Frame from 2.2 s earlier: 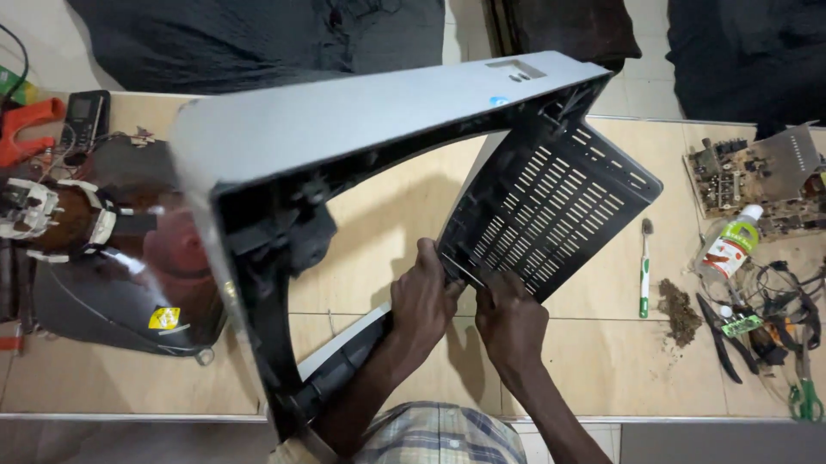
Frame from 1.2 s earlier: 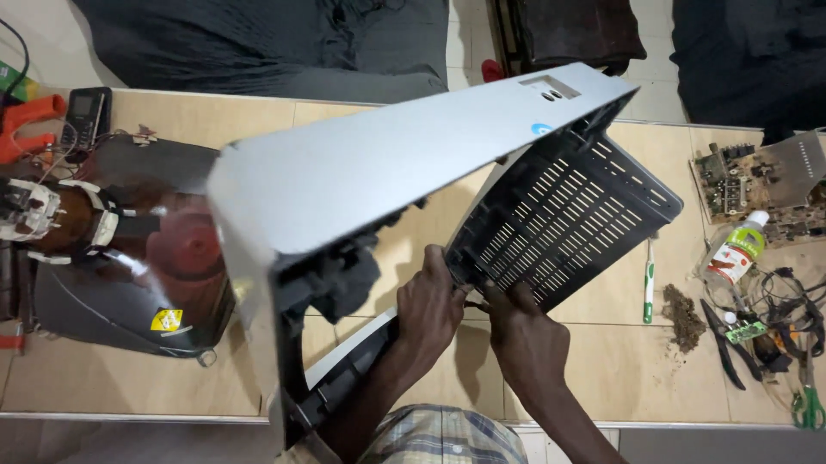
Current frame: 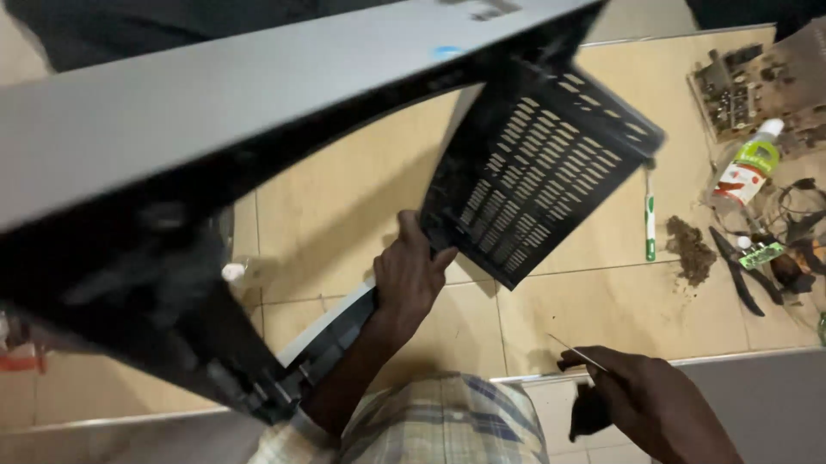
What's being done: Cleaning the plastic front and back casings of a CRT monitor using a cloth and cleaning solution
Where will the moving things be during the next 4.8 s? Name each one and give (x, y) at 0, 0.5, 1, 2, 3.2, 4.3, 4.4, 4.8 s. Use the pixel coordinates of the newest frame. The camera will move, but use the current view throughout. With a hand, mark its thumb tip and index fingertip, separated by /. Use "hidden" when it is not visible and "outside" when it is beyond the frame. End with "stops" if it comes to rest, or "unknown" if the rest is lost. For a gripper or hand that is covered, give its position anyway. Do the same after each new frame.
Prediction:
silver plastic CRT front casing: (323, 180) (301, 169) (288, 175) (318, 192) (400, 170) (402, 166) (386, 170) (400, 178)
black cleaning cloth: (590, 410) (555, 369) (565, 343) (453, 230) (467, 234) (467, 233) (468, 235) (482, 246)
thin metal rod: (578, 353) (564, 331) (577, 306) (467, 218) hidden hidden hidden hidden
left hand: (450, 252)/(422, 231) (451, 252)/(403, 230) (448, 249)/(400, 227) (453, 246)/(418, 220) (461, 242)/(422, 215) (461, 246)/(427, 221) (461, 242)/(424, 219) (459, 248)/(427, 227)
right hand: (592, 370)/(565, 364) (568, 352)/(562, 309) (583, 329)/(572, 332) (479, 243)/(469, 223) (484, 239)/(471, 232) (488, 258)/(476, 231) (483, 237)/(472, 225) (516, 267)/(492, 242)

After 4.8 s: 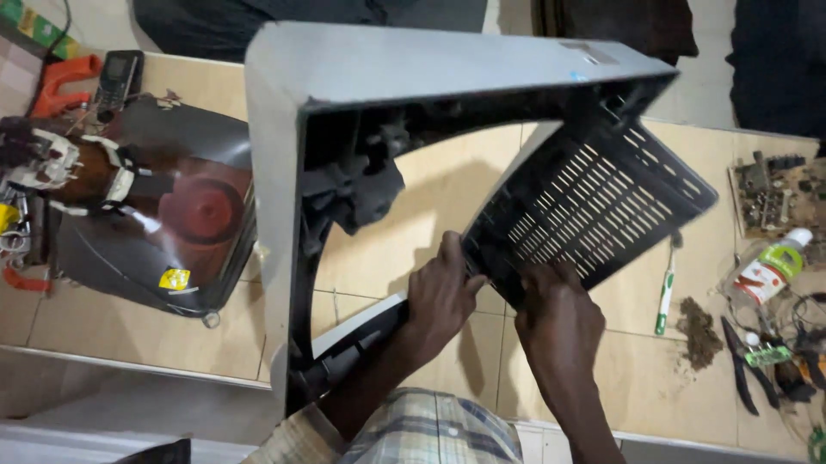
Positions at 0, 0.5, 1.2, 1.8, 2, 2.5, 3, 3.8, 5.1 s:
silver plastic CRT front casing: (445, 200) (459, 207) (443, 189) (470, 189) (464, 191) (454, 182) (447, 175) (442, 180) (524, 205)
black cleaning cloth: (510, 284) (511, 289) (494, 273) (499, 295) (487, 309) (479, 321) (471, 324) (469, 322) (505, 326)
left hand: (485, 279)/(460, 252) (487, 282)/(461, 258) (484, 281)/(460, 248) (479, 278)/(466, 237) (463, 279)/(452, 247) (443, 296)/(441, 261) (436, 293)/(432, 256) (387, 363)/(368, 329) (496, 288)/(481, 263)
right hand: (539, 312)/(521, 282) (533, 290)/(521, 280) (507, 296)/(505, 266) (524, 312)/(512, 293) (507, 321)/(493, 300) (495, 321)/(490, 315) (492, 333)/(479, 315) (493, 323)/(479, 316) (517, 359)/(509, 324)

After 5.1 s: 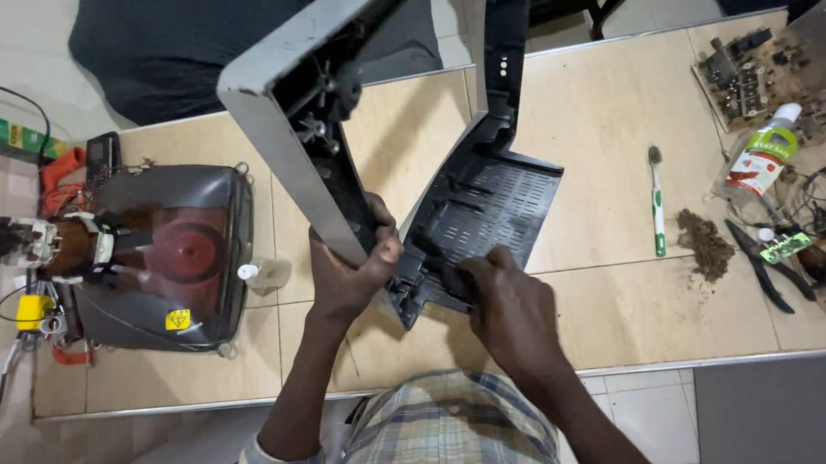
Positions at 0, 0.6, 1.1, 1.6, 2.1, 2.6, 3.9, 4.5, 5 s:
silver plastic CRT front casing: (407, 155) (400, 145) (389, 134) (395, 133) (399, 148) (399, 142) (397, 179) (389, 188) (399, 191)
black cleaning cloth: (460, 280) (439, 268) (434, 270) (434, 276) (433, 275) (420, 265) (508, 289) (526, 292) (526, 292)
thin metal rod: hidden hidden hidden hidden hidden hidden (498, 319) (494, 330) (459, 348)
left hand: (401, 238)/(389, 221) (388, 240)/(382, 224) (368, 232)/(368, 214) (385, 255)/(376, 230) (395, 284)/(380, 251) (387, 284)/(372, 261) (363, 300)/(337, 258) (363, 317)/(320, 263) (358, 330)/(324, 291)
right hand: (478, 308)/(464, 277) (455, 282)/(444, 264) (464, 268)/(457, 266) (443, 266)/(435, 261) (434, 268)/(423, 263) (405, 271)/(406, 254) (496, 323)/(502, 308) (518, 337)/(513, 327) (482, 350)/(479, 352)

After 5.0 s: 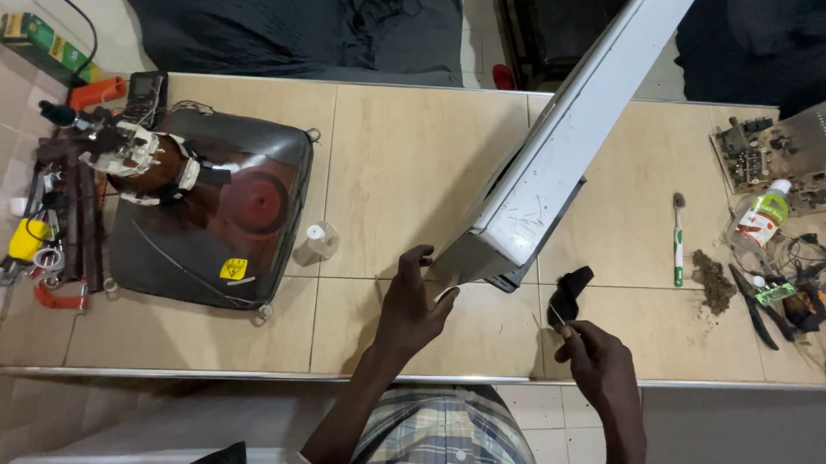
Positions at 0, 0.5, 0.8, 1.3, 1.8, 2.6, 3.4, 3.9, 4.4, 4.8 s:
silver plastic CRT front casing: (555, 161) (554, 166) (557, 165) (555, 165) (581, 152) (581, 152) (589, 130) (574, 118) (582, 118) (587, 116)
black cleaning cloth: (568, 296) (568, 296) (568, 296) (568, 296) (568, 296) (593, 299) (554, 238) (545, 230) (564, 229) (581, 238)
thin metal rod: (560, 320) (549, 316) (548, 317) (630, 284) (655, 284) (689, 311) stops
left hand: (456, 294)/(430, 251) (444, 316)/(425, 275) (439, 319)/(428, 282) (461, 318)/(446, 283) (493, 320)/(485, 335) (503, 319)/(474, 290) (598, 190)/(577, 150) (581, 174)/(551, 136) (614, 200)/(576, 153) (632, 202)/(589, 155)
right hand: (567, 329)/(555, 334) (553, 328)/(546, 320) (552, 327)/(546, 323) (627, 298)/(624, 294) (642, 298)/(644, 292) (644, 308)/(630, 298) (566, 249)/(584, 223) (566, 231)/(574, 206) (588, 227)/(587, 233) (606, 224)/(600, 231)

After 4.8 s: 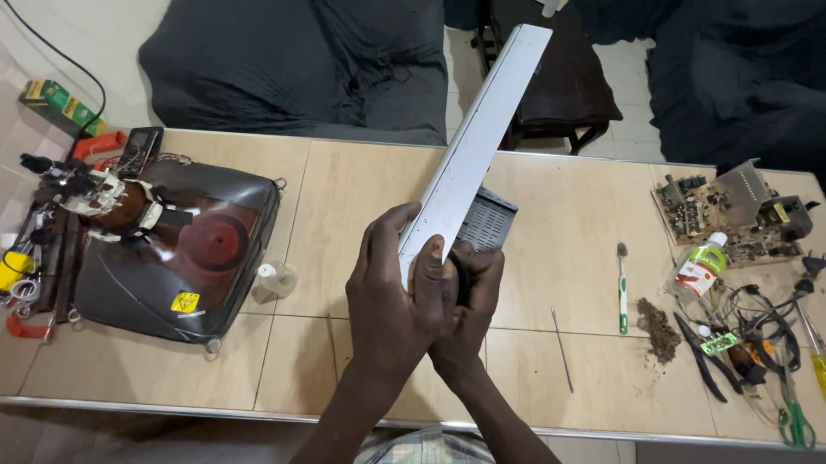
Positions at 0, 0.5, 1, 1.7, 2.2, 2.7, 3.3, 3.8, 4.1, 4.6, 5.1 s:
silver plastic CRT front casing: (470, 174) (466, 174) (464, 177) (463, 181) (456, 186) (460, 194) (461, 191) (461, 191) (461, 191) (461, 191) (481, 189)
black cleaning cloth: (461, 277) (447, 275) (440, 292) (427, 309) (429, 361) (482, 350) (488, 344) stops
left hand: (435, 243)/(416, 205) (426, 239)/(408, 203) (430, 247)/(409, 211) (424, 244)/(425, 222) (414, 244)/(423, 223) (380, 273)/(392, 226) (441, 361)/(451, 360) (438, 367)/(527, 435) (454, 413)/(433, 383) (444, 414)/(430, 385) (376, 387)/(376, 362)
right hand: (446, 263)/(446, 269) (441, 273)/(455, 266) (450, 304)/(471, 290) (438, 319)/(438, 310) (429, 352)/(426, 349) (498, 346)/(505, 325) (531, 360)/(539, 326) (609, 344)/(618, 324) (646, 397)/(637, 387) (527, 297)/(505, 270) (494, 209)/(489, 193)

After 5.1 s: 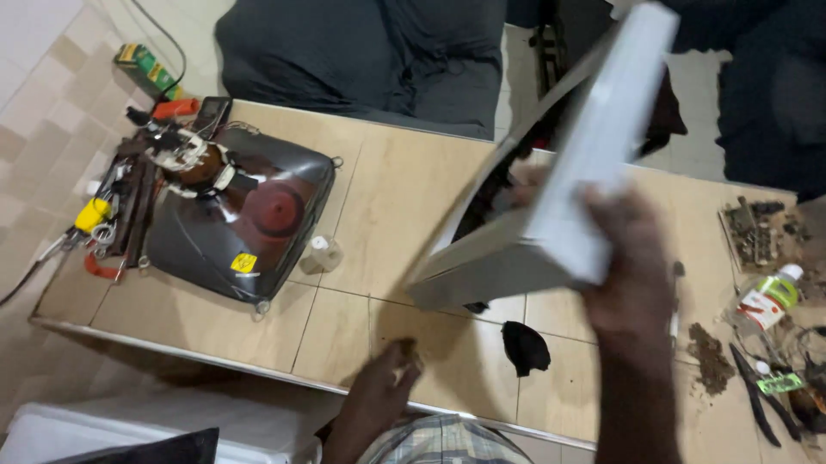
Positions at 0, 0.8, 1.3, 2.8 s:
silver plastic CRT front casing: (555, 180) (548, 267) (560, 266) (581, 268)
left hand: (418, 365)/(418, 342) (450, 308)/(420, 264) (447, 325)/(413, 278) (438, 340)/(409, 288)
right hand: (585, 197)/(577, 182) (652, 354)/(630, 327) (650, 376)/(636, 346) (686, 397)/(664, 359)

